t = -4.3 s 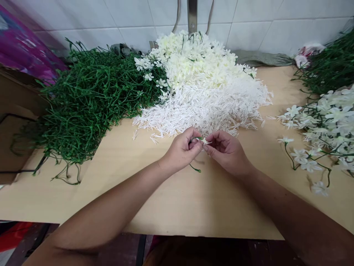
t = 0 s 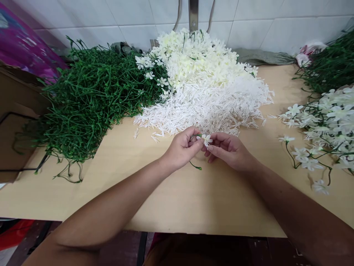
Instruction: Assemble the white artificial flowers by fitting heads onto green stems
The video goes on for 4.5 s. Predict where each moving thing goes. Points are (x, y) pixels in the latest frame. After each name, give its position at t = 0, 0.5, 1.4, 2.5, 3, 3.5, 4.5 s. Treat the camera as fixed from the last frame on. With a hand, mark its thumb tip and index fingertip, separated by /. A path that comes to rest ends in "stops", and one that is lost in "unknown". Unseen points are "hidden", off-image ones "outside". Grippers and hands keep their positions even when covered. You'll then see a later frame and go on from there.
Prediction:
green plastic stem: (191, 162) (192, 163) (194, 171) (190, 163) (190, 161) (189, 162) (190, 166)
left hand: (208, 141)/(202, 140) (209, 144)/(202, 143) (204, 148)/(208, 149) (209, 140)/(206, 153) (208, 139)/(207, 149) (208, 140)/(206, 151) (208, 142)/(204, 153)
right hand: (207, 149)/(206, 144) (204, 145)/(206, 141) (213, 145)/(209, 146) (213, 142)/(216, 146) (210, 143)/(212, 144) (210, 144)/(214, 144) (207, 147)/(213, 148)

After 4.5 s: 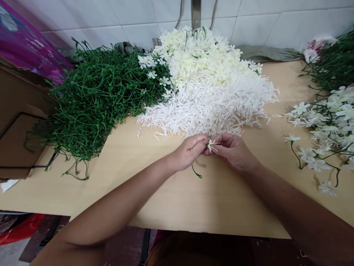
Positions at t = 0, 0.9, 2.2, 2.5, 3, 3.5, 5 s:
green plastic stem: (192, 166) (192, 167) (205, 164) stops
white flower head: (211, 146) (214, 141) (234, 162) stops
white plastic stamens: hidden hidden hidden (210, 131) (247, 110) (241, 115) (229, 119)
left hand: (210, 142)/(206, 153) (213, 141)/(209, 152) (198, 130)/(197, 142) (198, 128)/(196, 140) (198, 127)/(196, 135) (197, 73)/(193, 65) (211, 103)/(213, 96)
right hand: (209, 147)/(215, 148) (213, 146)/(220, 144) (232, 142)/(229, 143) (215, 132)/(211, 134) (248, 111)/(243, 108) (243, 115)/(240, 115) (232, 119)/(229, 119)

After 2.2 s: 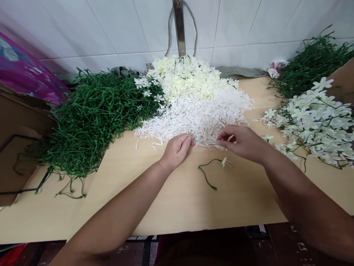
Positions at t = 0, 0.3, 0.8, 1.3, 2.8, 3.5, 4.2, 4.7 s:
white flower head: hidden hidden hidden hidden (199, 112) (209, 133) (205, 136) (202, 131)
white plastic stamens: hidden (202, 137) (229, 117) (225, 121) (215, 125) (211, 131) (207, 133) (210, 130)
left hand: (191, 137)/(191, 147) (191, 135)/(190, 146) (190, 134)/(190, 142) (186, 90)/(182, 84) (199, 114)/(201, 108) (213, 137)/(210, 129) (209, 136)/(205, 131) (207, 133)/(199, 130)
right hand: (220, 144)/(218, 145) (206, 137)/(202, 140) (229, 118)/(225, 116) (226, 121)/(224, 122) (217, 125)/(215, 126) (212, 131)/(213, 131) (209, 135)/(210, 136) (213, 131)/(212, 133)

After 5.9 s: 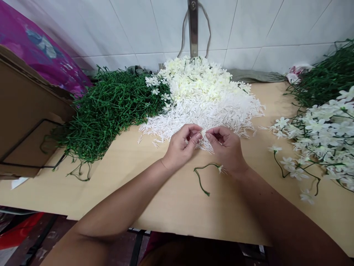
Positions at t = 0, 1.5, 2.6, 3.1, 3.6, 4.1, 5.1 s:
green plastic stem: (195, 169) (195, 169) (195, 169) (195, 169) (195, 169) (195, 169) (211, 168)
white flower head: (203, 134) (203, 136) (203, 137) (204, 137) (203, 136) (203, 136) (219, 131)
white plastic stamens: (206, 134) (211, 144) (216, 143) (217, 143) (217, 143) hidden hidden
left hand: (201, 136)/(201, 132) (205, 136)/(201, 132) (207, 136)/(202, 135) (210, 138)/(203, 135) (207, 136)/(199, 138) (204, 136)/(197, 140) (207, 196)/(206, 196)
right hand: (208, 135)/(207, 136) (209, 136)/(207, 142) (209, 136)/(208, 140) (208, 137)/(208, 140) (205, 139)/(207, 141) (200, 142)/(204, 139) (215, 135)/(219, 133)

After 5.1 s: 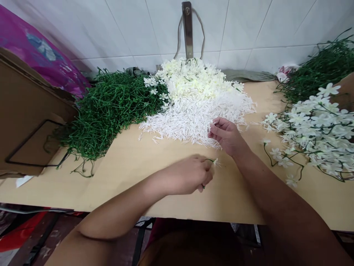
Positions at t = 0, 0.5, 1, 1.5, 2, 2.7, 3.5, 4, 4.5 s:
green plastic stem: (207, 161) (184, 141) (191, 140) (183, 151) (179, 154) (194, 142) (195, 141) (186, 152) (184, 152)
white flower head: (216, 162) (197, 156) (180, 151) (187, 164) (181, 161) (178, 162) (179, 164) (198, 162) (194, 158)
white flower head: (212, 126) (207, 131) (201, 133) (199, 134) (197, 136) (197, 138) (196, 138) (200, 133) (198, 134)
left hand: (204, 184)/(202, 184) (191, 131)/(188, 129) (199, 135)/(194, 138) (200, 137)/(195, 141) (200, 134)/(193, 139) (196, 138)/(193, 141) (196, 139)/(193, 142) (199, 131)/(197, 141) (201, 131)/(193, 142)
right hand: (208, 128)/(212, 127) (205, 131)/(209, 130) (201, 134)/(205, 134) (197, 136)/(204, 136) (193, 140)/(202, 138) (193, 141)/(201, 141) (190, 144)/(201, 140) (199, 131)/(204, 135) (196, 136)/(200, 136)

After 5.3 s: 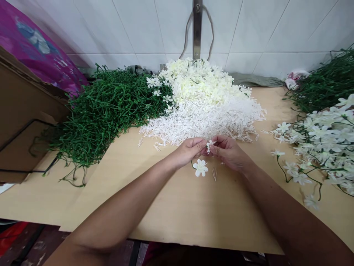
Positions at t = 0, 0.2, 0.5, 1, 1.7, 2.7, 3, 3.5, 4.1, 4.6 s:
white flower head: (200, 168) (202, 169) (208, 170) (197, 176) hidden hidden hidden hidden hidden hidden
white flower head: hidden hidden hidden hidden hidden hidden hidden hidden (179, 89) (188, 120)
left hand: (214, 141)/(202, 152) (213, 143)/(203, 153) (215, 145)/(202, 154) (210, 141)/(206, 152) (211, 162)/(214, 161) (198, 140)/(197, 138) (201, 139)/(201, 138) (172, 94)/(174, 90) (178, 87)/(176, 88) (190, 121)/(189, 117)
right hand: (209, 148)/(210, 146) (208, 149)/(211, 148) (204, 155)/(212, 151) (216, 147)/(226, 149) outside (193, 147)/(195, 147) (198, 148)/(199, 151) (197, 146)/(194, 149) (196, 146)/(194, 150) (200, 144)/(198, 146)

